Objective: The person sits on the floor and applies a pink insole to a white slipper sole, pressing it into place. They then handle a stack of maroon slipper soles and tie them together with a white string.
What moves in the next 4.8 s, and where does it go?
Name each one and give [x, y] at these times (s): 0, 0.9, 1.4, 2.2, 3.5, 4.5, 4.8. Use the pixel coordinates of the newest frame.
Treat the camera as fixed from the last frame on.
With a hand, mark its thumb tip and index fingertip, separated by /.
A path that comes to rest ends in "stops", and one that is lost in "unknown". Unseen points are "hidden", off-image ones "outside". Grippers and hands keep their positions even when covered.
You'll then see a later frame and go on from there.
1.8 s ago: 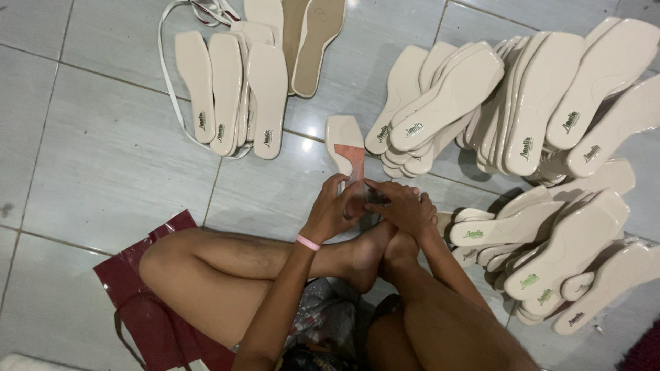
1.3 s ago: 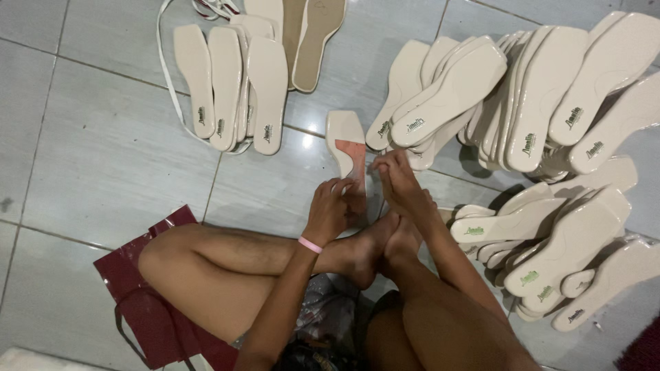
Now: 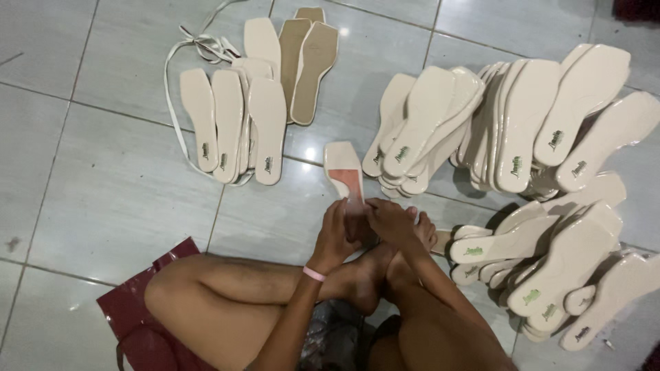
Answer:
pink insole-shaped template: [354, 200] [356, 202] [349, 201] [351, 198] [350, 194] [340, 201] [314, 209]
cream slipper sole: [343, 183] [391, 104] stops
cream slipper sole: hidden [346, 182] [341, 185] [343, 183] [342, 179] [350, 183] [443, 97]
left hand: [361, 242]/[344, 198] [354, 241]/[353, 203] [350, 243]/[349, 205] [349, 242]/[351, 205] [345, 233]/[349, 209] [354, 244]/[330, 195] [315, 235]/[303, 195]
right hand: [368, 206]/[369, 202] [372, 220]/[371, 197] [366, 225]/[359, 197] [364, 225]/[359, 195] [353, 180]/[340, 172] [367, 189]/[365, 187] [425, 155]/[464, 127]

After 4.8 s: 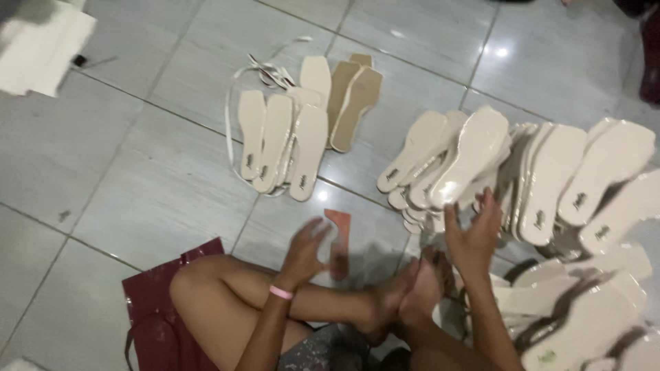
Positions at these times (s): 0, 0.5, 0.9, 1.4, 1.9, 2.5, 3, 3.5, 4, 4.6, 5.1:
cream slipper sole: [469, 157] [423, 125] stops
stack of cream slipper soles: [273, 142] [269, 125] [273, 120] [280, 126] [281, 133] [276, 127] [299, 121] [350, 137] [320, 120] [298, 163] [289, 143]
cream slipper sole: [308, 151] [308, 151] [313, 148] [322, 175] [322, 175] [313, 165] [359, 170] hidden hidden hidden hidden
bunch of tan-backed slipper soles: [353, 105] [353, 105] [355, 91] [349, 122] [371, 104] [330, 160] [387, 172] hidden hidden hidden hidden
cream slipper sole: [315, 80] [315, 80] [315, 80] [315, 80] [315, 80] [315, 80] [315, 80] [315, 80] [315, 80] [312, 156] hidden
white string: [229, 95] [229, 95] [229, 95] [229, 95] [229, 95] [229, 95] [229, 95] [220, 80] [205, 105] stops
left hand: [332, 264]/[328, 225] [281, 158]/[248, 135] [286, 140]/[271, 129] [302, 148]/[277, 137] [294, 147]/[277, 136] [299, 148]/[281, 131] [314, 154]/[303, 132] [275, 169]/[272, 162] [281, 126]/[260, 115] [293, 195]/[295, 172] [219, 154]/[209, 137]
right hand: [447, 205]/[486, 186] [364, 165]/[393, 146] [324, 107]/[345, 108] [334, 142]/[344, 135] [352, 139]/[365, 119] [324, 175]/[338, 162] [357, 187]/[366, 171] [335, 155]/[379, 140] [310, 146]/[348, 114] [289, 161]/[300, 151] [292, 170]/[307, 127]

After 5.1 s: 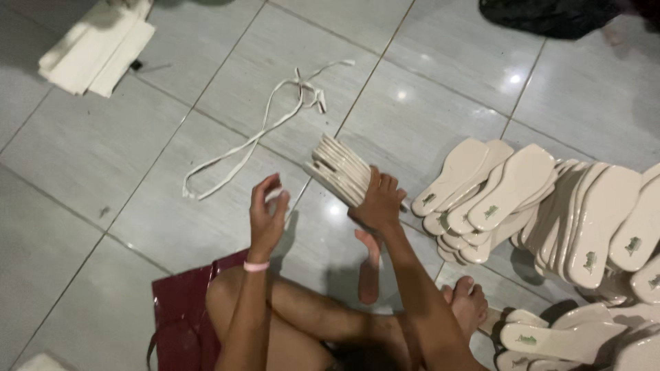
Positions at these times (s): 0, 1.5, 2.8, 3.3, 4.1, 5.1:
pink insole-shaped template: [369, 266] [362, 257] [396, 245] stops
stack of cream slipper soles: [353, 178] [386, 196] [387, 233] stops
cream slipper sole: hidden [393, 187] [399, 226] [394, 228] stops
left hand: [287, 191]/[277, 172] [359, 254]/[349, 256] [388, 289]/[384, 242] [379, 291]/[393, 254] [382, 294]/[396, 256] [380, 285]/[389, 267]
right hand: [351, 207]/[372, 163] [395, 188]/[394, 192] [408, 284]/[417, 246] [437, 264]/[428, 255] [396, 275]/[401, 241] [406, 244]/[397, 240]

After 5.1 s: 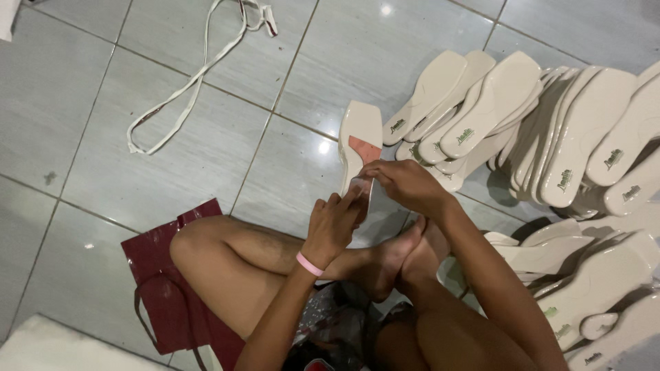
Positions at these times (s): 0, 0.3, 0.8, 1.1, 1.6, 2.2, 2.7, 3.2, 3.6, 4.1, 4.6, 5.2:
cream slipper sole: [358, 158] [358, 159] [363, 161] [394, 152] [419, 87] stops
cream slipper sole: hidden hidden hidden [352, 153] [358, 159] [353, 160] [352, 162] [350, 161] [348, 161] [346, 163] [456, 102] [442, 92]
left hand: [352, 221]/[361, 202] [352, 220]/[358, 212] [358, 196]/[347, 179] [365, 197]/[351, 178] [363, 233]/[352, 185] [354, 228]/[356, 187] [357, 229]/[360, 195] [354, 225]/[357, 200] [353, 226]/[355, 210] [366, 214]/[348, 187] [365, 222]/[346, 183] [355, 232]/[351, 184]
right hand: [375, 175]/[365, 172] [379, 172]/[366, 168] [392, 177]/[392, 172] [402, 177]/[403, 183] [378, 206]/[379, 183] [371, 223]/[375, 181] [369, 227]/[370, 184] [399, 166]/[394, 157] [370, 177]/[359, 177] [388, 160]/[385, 160] [439, 156]/[459, 143] [369, 208]/[373, 177]

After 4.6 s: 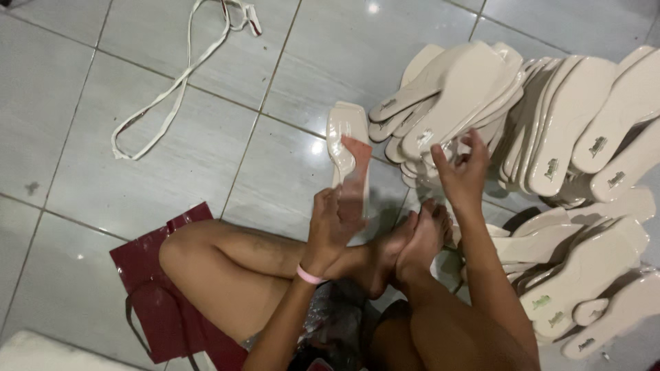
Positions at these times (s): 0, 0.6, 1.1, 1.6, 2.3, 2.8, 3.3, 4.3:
pink insole-shaped template: [355, 180] [353, 177] [349, 184] [349, 182] [351, 182] [350, 181] [349, 183] [341, 184]
cream slipper sole: [452, 101] [434, 88] stops
cream slipper sole: [346, 159] [343, 161] [340, 164] [341, 163] [342, 161] [341, 159] [342, 163] [408, 122]
left hand: [359, 220]/[340, 181] [349, 230]/[345, 183] [351, 231]/[348, 184] [351, 228]/[350, 185] [353, 232]/[352, 185] [351, 229]/[353, 183] [355, 232]/[343, 182] [352, 231]/[333, 174]
right hand: [433, 153]/[452, 140] [363, 206]/[367, 175] [364, 214]/[359, 179] [360, 218]/[361, 183] [389, 160]/[375, 160] [360, 172]/[352, 171] [391, 140]/[383, 148] [415, 158]/[415, 156]

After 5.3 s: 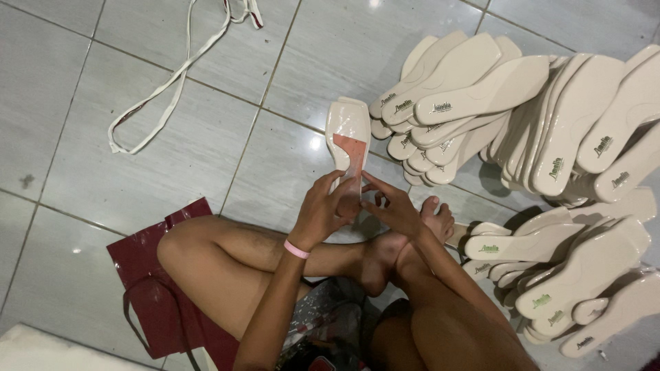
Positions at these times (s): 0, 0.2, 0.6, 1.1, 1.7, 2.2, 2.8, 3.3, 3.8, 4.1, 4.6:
pink insole-shaped template: [352, 174] [351, 174] [354, 174] [352, 175] [349, 175] [358, 162] [355, 177] stops
cream slipper sole: [346, 155] [347, 155] [349, 155] [346, 153] [342, 155] [446, 91] [478, 97] stops
left hand: [353, 221]/[353, 179] [352, 221]/[354, 178] [351, 218]/[356, 179] [349, 219]/[353, 182] [347, 219]/[343, 174] [369, 191]/[359, 151] [372, 185]/[366, 148] [347, 212]/[350, 169] [349, 215]/[350, 173] stops
right hand: [363, 206]/[364, 171] [363, 206]/[363, 170] [378, 185]/[380, 164] [358, 167]/[348, 166] [383, 150]/[381, 153] [448, 130]/[443, 129] [363, 217]/[366, 185] [359, 205]/[367, 163] [357, 210]/[361, 167] [356, 213]/[360, 168] [381, 176]/[385, 158]

